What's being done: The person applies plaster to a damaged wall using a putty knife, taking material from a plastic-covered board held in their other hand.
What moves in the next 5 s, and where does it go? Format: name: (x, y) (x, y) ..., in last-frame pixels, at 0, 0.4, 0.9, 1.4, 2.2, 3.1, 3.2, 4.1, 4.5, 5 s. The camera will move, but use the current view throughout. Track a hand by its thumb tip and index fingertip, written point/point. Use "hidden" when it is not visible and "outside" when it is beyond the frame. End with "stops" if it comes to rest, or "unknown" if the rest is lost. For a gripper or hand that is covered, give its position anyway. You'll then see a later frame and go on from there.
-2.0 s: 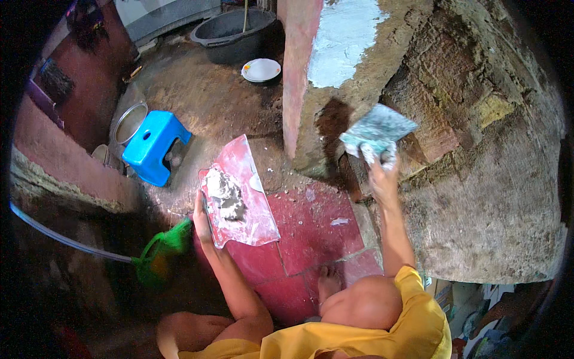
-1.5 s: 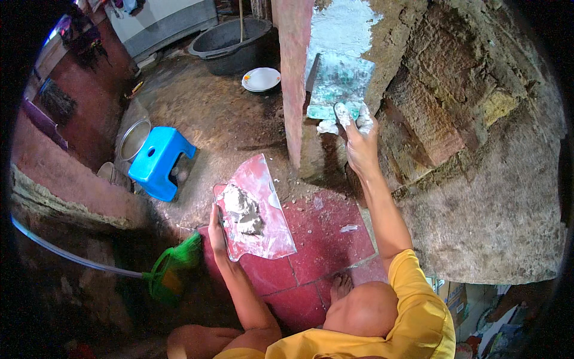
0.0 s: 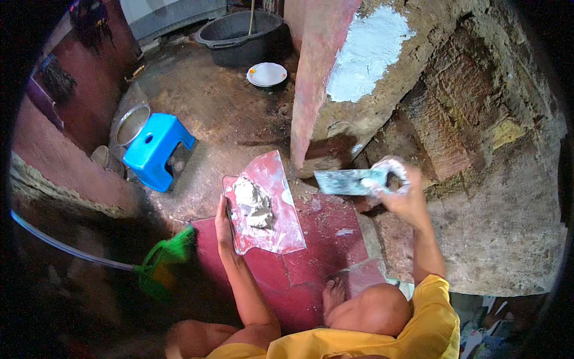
red plaster board: (263, 208) (285, 203) stops
flat teal putty knife: (352, 182) (372, 115) (373, 92) (371, 97) (358, 95) (395, 61) (405, 53) (406, 63) (392, 76) (394, 59)
left hand: (222, 197)/(235, 189) (243, 188)/(260, 182) (240, 191)/(256, 185) stops
right hand: (372, 184)/(378, 174) (401, 131)/(393, 108) (402, 105)/(394, 76) (405, 102)/(396, 79) (387, 105)/(380, 74) (428, 75)/(424, 38) (437, 64)/(435, 32) (432, 70)/(429, 39) (417, 84)/(414, 54) (431, 62)/(427, 33)

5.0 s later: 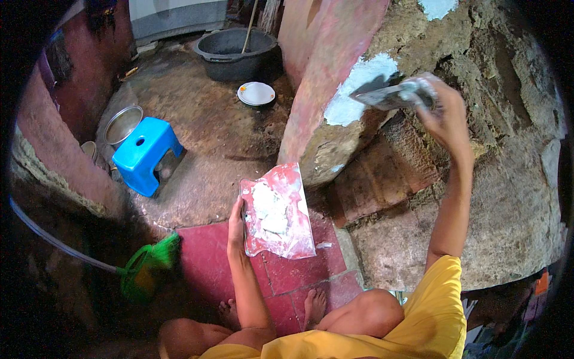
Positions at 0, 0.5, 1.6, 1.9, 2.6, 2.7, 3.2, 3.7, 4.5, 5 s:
red plaster board: (276, 213) (276, 213) (277, 217) (278, 218) (275, 211) (274, 212) (257, 211) (238, 212) stops
flat teal putty knife: (388, 96) (403, 84) (437, 103) (313, 210) (315, 199) (305, 203) (303, 211) (418, 124) (376, 95) (362, 105)
right hand: (416, 100)/(416, 78) (432, 87)/(432, 66) (464, 115)/(466, 99) (320, 194)/(313, 189) (326, 188)/(318, 177) (317, 193)/(309, 185) (312, 206)/(307, 198) (392, 158)/(401, 139) (362, 126)/(357, 110) (346, 131)/(342, 117)

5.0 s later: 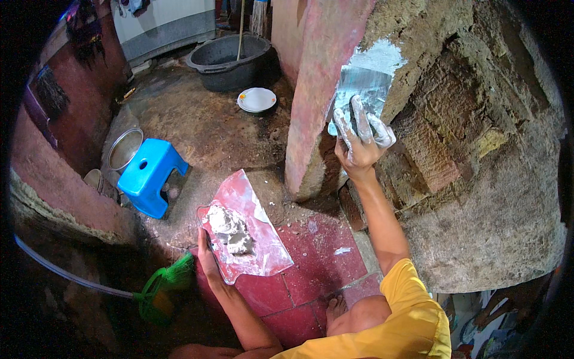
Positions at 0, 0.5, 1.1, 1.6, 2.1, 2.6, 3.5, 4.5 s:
flat teal putty knife: (359, 100) (370, 150) (377, 60) (371, 69) (353, 102) (332, 139) (378, 50) (384, 71)
left hand: (199, 230)/(211, 220) (198, 230)/(212, 220) (206, 226)/(219, 213) stops
right hand: (346, 132)/(338, 117) (345, 184)/(341, 173) (401, 110)/(376, 94) (393, 112)/(369, 97) (374, 147)/(354, 131) (359, 182)/(341, 169) (411, 111)/(380, 86) (416, 79)/(413, 50)

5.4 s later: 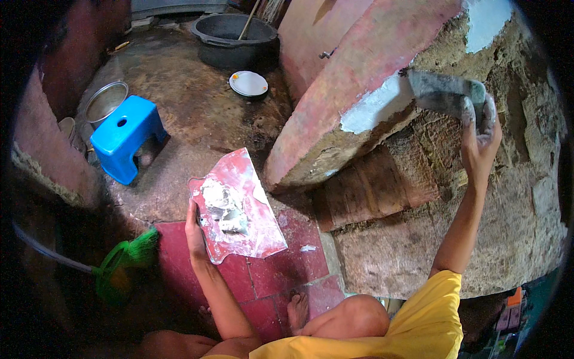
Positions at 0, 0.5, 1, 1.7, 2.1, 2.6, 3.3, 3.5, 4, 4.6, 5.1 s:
red plaster board: (236, 209) (235, 209) (236, 209) (242, 216) (235, 232) (242, 243) (247, 214) (256, 209) (258, 208) (259, 209) (259, 215)
flat teal putty knife: (446, 94) (434, 97) (417, 95) (314, 184) (319, 188) (293, 221) (366, 160) (405, 158) (395, 83) (410, 83) (314, 191)
left hand: (190, 201)/(204, 192) (189, 202)/(203, 191) (191, 201)/(206, 191) (201, 196)/(221, 190) (201, 196)/(211, 195) (224, 208)/(234, 211) (210, 198)/(223, 194) (216, 189)/(231, 185) stops
right hand: (462, 106)/(468, 90) (455, 111)/(458, 94) (446, 107)/(447, 90) (326, 178)/(330, 165) (331, 183)/(334, 170) (297, 212)/(292, 201) (376, 205)/(394, 152) (422, 172)/(435, 154) (426, 104)/(433, 78) (439, 101)/(445, 85) (335, 190)/(335, 185)

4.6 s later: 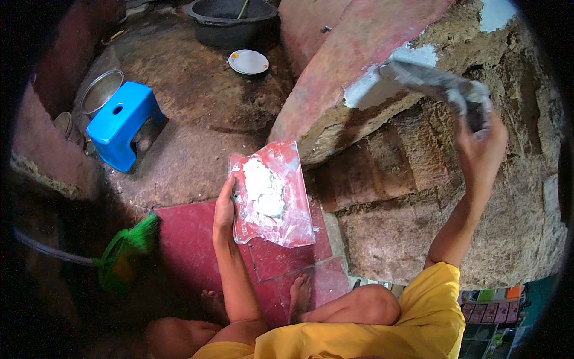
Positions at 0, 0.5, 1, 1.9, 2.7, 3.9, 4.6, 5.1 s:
red plaster board: (272, 195) (273, 202) (264, 210) (252, 195) (223, 193) stops
flat teal putty knife: (432, 83) (329, 179) (324, 199) (301, 210) (442, 141) (417, 83) (444, 73) (419, 82)
left hand: (231, 176)/(244, 170) (229, 176)/(246, 171) (220, 182)/(238, 177) (203, 180)/(220, 171) (173, 191)/(183, 180) stops
right hand: (459, 104)/(465, 90) (350, 179)/(350, 174) (350, 200)/(344, 199) (328, 217)/(322, 200) (453, 154)/(465, 143) (441, 96)/(450, 81) (469, 85)/(479, 72) (438, 93)/(452, 72)

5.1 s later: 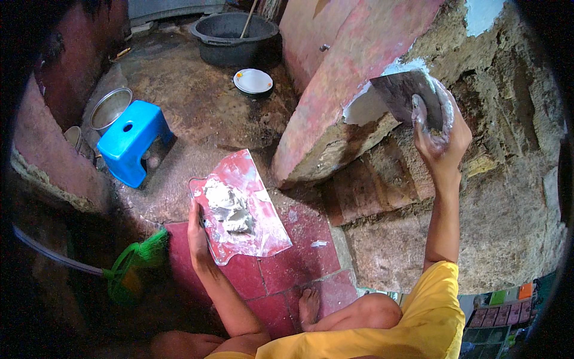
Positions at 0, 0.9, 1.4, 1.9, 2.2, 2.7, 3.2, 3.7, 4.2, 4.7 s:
flat teal putty knife: (408, 97) (416, 86) (410, 90) (411, 96) (417, 98) (409, 96) (403, 106) (411, 99) (407, 99) (419, 95)
right hand: (426, 105)/(438, 83) (444, 94)/(448, 76) (438, 100)/(442, 83) (438, 104)/(439, 89) (446, 104)/(448, 91) (437, 101)/(440, 86) (430, 112)/(433, 96) (437, 103)/(441, 88) (434, 104)/(436, 89) (441, 104)/(444, 88)

